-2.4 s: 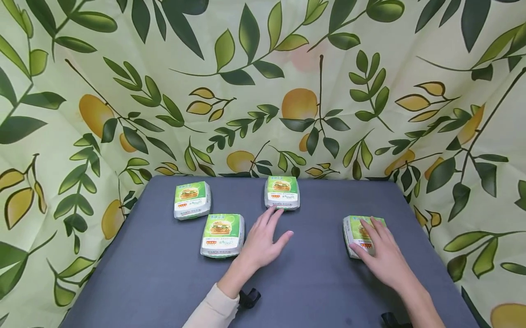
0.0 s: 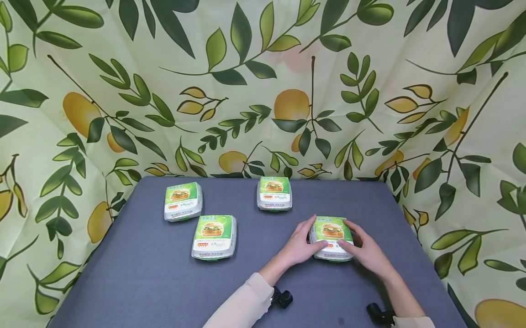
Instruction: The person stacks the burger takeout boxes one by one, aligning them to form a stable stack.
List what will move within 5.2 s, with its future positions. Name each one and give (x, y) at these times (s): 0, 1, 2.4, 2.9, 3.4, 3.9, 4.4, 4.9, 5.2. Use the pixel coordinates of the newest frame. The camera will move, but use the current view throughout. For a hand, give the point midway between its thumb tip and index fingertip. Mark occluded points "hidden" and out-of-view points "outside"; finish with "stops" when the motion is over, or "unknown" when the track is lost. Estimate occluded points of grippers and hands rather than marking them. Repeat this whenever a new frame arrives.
green and white burger box: (332, 238) (298, 244) (283, 241) stops
left hand: (325, 230) (290, 237) (277, 239) stops
right hand: (346, 232) (309, 238) (295, 236) (296, 234) (301, 218) (300, 198) (293, 191) (287, 192) (287, 192)

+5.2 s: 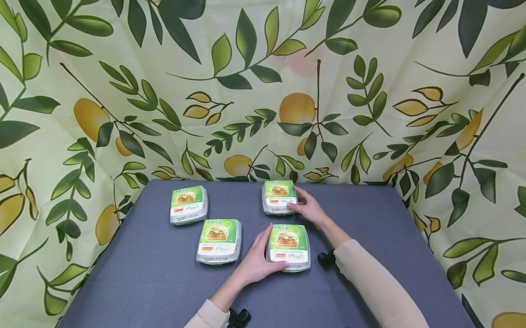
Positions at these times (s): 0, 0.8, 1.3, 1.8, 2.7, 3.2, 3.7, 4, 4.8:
green and white burger box: (279, 197) (280, 197) (286, 199) (287, 199) (289, 197) (297, 195) (301, 199) (301, 205) (299, 218)
right hand: (293, 195) (292, 197) (299, 198) (299, 196) (303, 195) (311, 194) (317, 198) (318, 206) (314, 219)

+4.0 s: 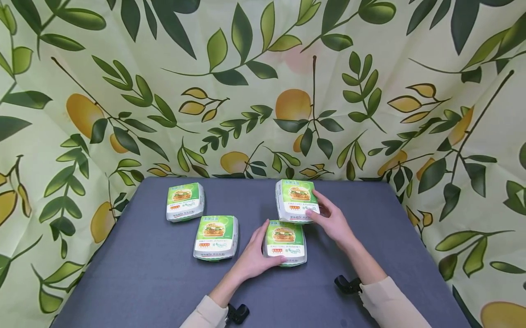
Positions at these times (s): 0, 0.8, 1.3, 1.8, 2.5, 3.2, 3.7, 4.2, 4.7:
green and white burger box: (298, 201) (295, 214) (295, 217) (293, 221) (290, 226) (287, 230) stops
left hand: (279, 240) (279, 240) (279, 240) (279, 240) (279, 241) (275, 233) (275, 228) stops
right hand: (314, 202) (310, 214) (309, 218) (307, 223) (303, 228) (301, 232) (304, 229) stops

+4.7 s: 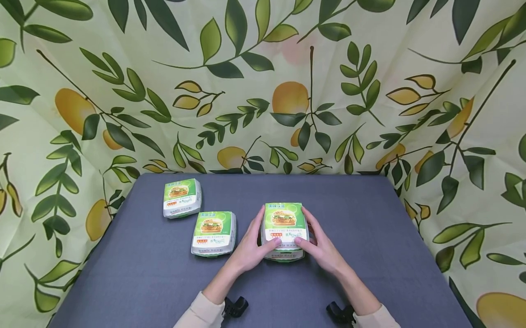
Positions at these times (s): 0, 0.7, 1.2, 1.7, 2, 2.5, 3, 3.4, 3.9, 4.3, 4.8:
green and white burger box: (214, 233) (214, 233) (214, 233) (214, 233) (214, 233) (215, 233) (216, 232) (217, 232) (221, 228) (224, 224) (228, 219)
left hand: (274, 223) (270, 224) (254, 229) (223, 223) (213, 224) (207, 229) (211, 233) (213, 232) (216, 229) (219, 226) (222, 222)

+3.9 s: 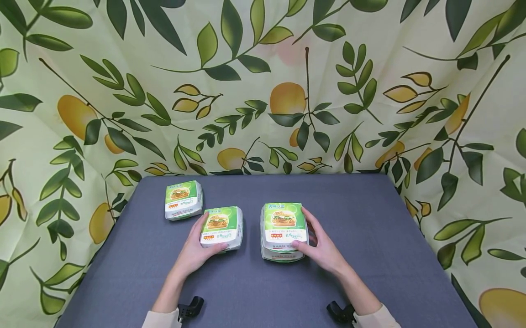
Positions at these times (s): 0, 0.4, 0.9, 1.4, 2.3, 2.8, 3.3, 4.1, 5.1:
green and white burger box: (222, 229) (224, 225) (228, 219) (233, 213) (256, 209) (265, 211) (273, 211) (279, 211) (285, 212)
left hand: (217, 230) (219, 226) (222, 222) (227, 216) (251, 212) (261, 213) (269, 212) stops
right hand: (301, 225) (301, 225) (301, 225) (301, 225) (300, 225) (299, 225) (299, 225) (304, 218) (308, 216)

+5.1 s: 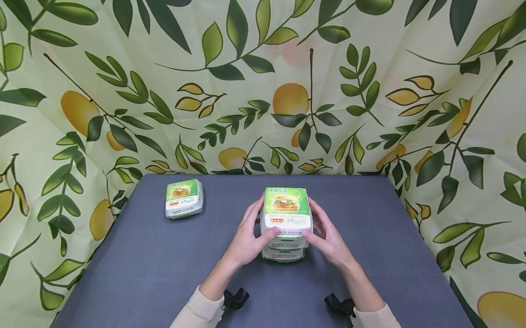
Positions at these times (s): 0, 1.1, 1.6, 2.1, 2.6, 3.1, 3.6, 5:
left hand: (273, 213) (274, 214) (275, 213) (274, 214) (269, 217) (231, 206) (200, 196) (181, 200)

